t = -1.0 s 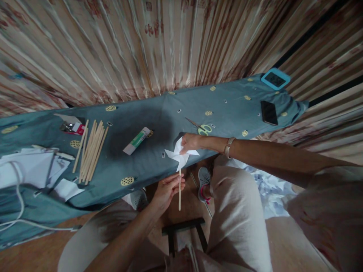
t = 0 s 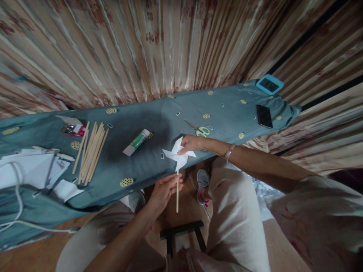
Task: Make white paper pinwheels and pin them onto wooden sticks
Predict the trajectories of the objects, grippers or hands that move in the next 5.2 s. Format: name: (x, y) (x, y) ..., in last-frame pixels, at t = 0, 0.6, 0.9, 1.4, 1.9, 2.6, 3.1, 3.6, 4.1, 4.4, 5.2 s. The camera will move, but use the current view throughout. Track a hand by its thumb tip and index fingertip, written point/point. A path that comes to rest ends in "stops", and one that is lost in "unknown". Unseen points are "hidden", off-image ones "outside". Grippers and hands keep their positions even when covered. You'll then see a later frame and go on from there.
white paper pinwheel on a wooden stick: (179, 159) (175, 128) (177, 120) (172, 115) (176, 118) (174, 118) (169, 114) (180, 116) (188, 119) (188, 119) (184, 118)
left hand: (181, 176)/(181, 175) (178, 147)/(177, 148) (181, 137)/(179, 138) (179, 132)/(176, 133) (180, 135)/(179, 137) (179, 134)/(177, 135) (174, 134)/(173, 133) (180, 140)/(178, 138) (183, 143)/(182, 141) stops

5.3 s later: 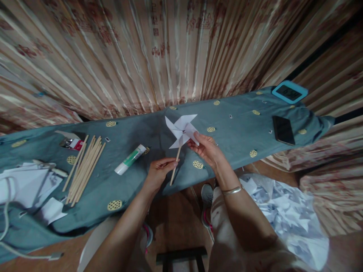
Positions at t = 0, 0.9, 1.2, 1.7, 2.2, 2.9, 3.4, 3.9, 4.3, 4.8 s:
white paper pinwheel on a wooden stick: (183, 136) (185, 138) (185, 138) (183, 137) (182, 137) (183, 137) (180, 135) (177, 134) stops
right hand: (194, 133)/(190, 138) (197, 130)/(194, 135) (196, 132)/(194, 136) (192, 135)/(190, 137) (188, 138)/(187, 141) (200, 131)/(198, 135) (196, 134)/(195, 136) (191, 137)/(190, 140) (187, 141)/(185, 144) (183, 143)/(182, 145)

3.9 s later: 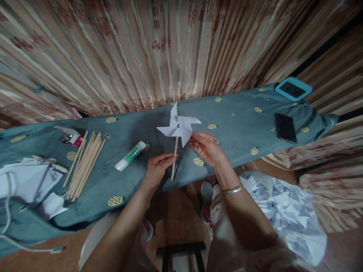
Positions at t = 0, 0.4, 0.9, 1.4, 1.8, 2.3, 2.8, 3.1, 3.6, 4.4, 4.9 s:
white paper pinwheel on a wooden stick: (178, 131) (177, 130) (177, 130) (181, 132) (181, 132) (180, 132) (180, 131) (179, 131) (178, 131) (180, 131) (186, 134)
right hand: (192, 133)/(190, 137) (188, 137)/(186, 140) (184, 139)/(183, 142) (198, 125)/(193, 133) (196, 129)/(192, 134) (193, 131)/(191, 136) (190, 132)/(187, 138) (189, 134)/(187, 140) (187, 135)/(185, 140) (201, 121)/(193, 128) (205, 120)/(194, 122)

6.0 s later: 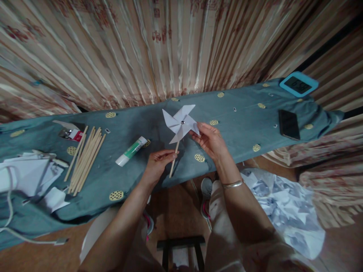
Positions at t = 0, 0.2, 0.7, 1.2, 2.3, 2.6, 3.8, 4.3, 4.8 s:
white paper pinwheel on a wooden stick: (181, 128) (181, 126) (176, 124) (177, 124) (147, 111) (137, 112) hidden hidden (228, 96)
left hand: (179, 154)/(178, 152) (178, 154)/(177, 151) (177, 152)/(176, 150) (178, 152)/(177, 150) (169, 143)/(167, 140) (162, 143)/(161, 141) (163, 154)/(163, 149) (161, 154)/(163, 150) (158, 156)/(160, 151)
right hand: (196, 124)/(196, 125) (194, 126)/(193, 127) (189, 131)/(187, 133) (185, 134)/(183, 137) (164, 161)/(167, 159) (162, 161)/(165, 162) unknown

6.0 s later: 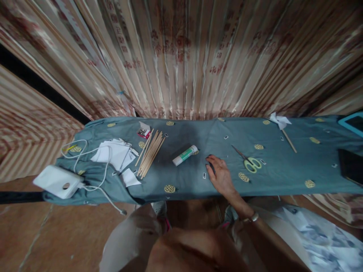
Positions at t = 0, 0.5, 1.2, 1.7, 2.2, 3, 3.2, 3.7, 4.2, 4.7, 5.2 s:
white paper square: (116, 155) (116, 155) (116, 155) (116, 151) (116, 152) (115, 152) (116, 152) (126, 148) (218, 172) (219, 176) (215, 174)
right hand: (208, 166)/(205, 159) (208, 166)/(205, 159) (208, 166)/(205, 159) (208, 166)/(205, 159) (208, 166)/(205, 159) (208, 166)/(206, 159) (208, 166)/(206, 159) (208, 165)/(206, 159) (231, 165)/(227, 158) (235, 185)/(223, 175) (221, 176)/(217, 176)

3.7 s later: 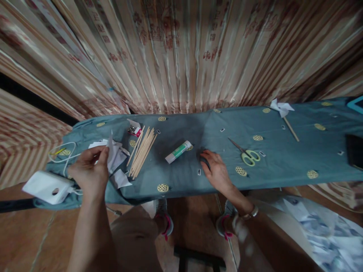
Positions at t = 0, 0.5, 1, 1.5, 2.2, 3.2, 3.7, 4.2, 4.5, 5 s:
white paper square: (109, 150) (214, 169) (216, 172) (210, 170) (206, 168) (206, 167) (207, 168) (210, 169) stops
left hand: (109, 149)/(108, 147) (209, 184)/(213, 182) (213, 187)/(218, 185) (205, 183)/(206, 174) (206, 189)/(214, 179) (206, 193)/(210, 177) (203, 190)/(209, 177) (196, 193)/(205, 183) (189, 195)/(198, 187) (200, 183)/(202, 167)
right hand: (202, 161)/(200, 155) (225, 160)/(221, 152) (231, 180)/(218, 171) (216, 172)/(212, 172) (210, 167)/(209, 167) (210, 165)/(209, 166) (209, 166)/(209, 158) (224, 167)/(224, 157) (228, 165)/(224, 158) (215, 169)/(215, 169)

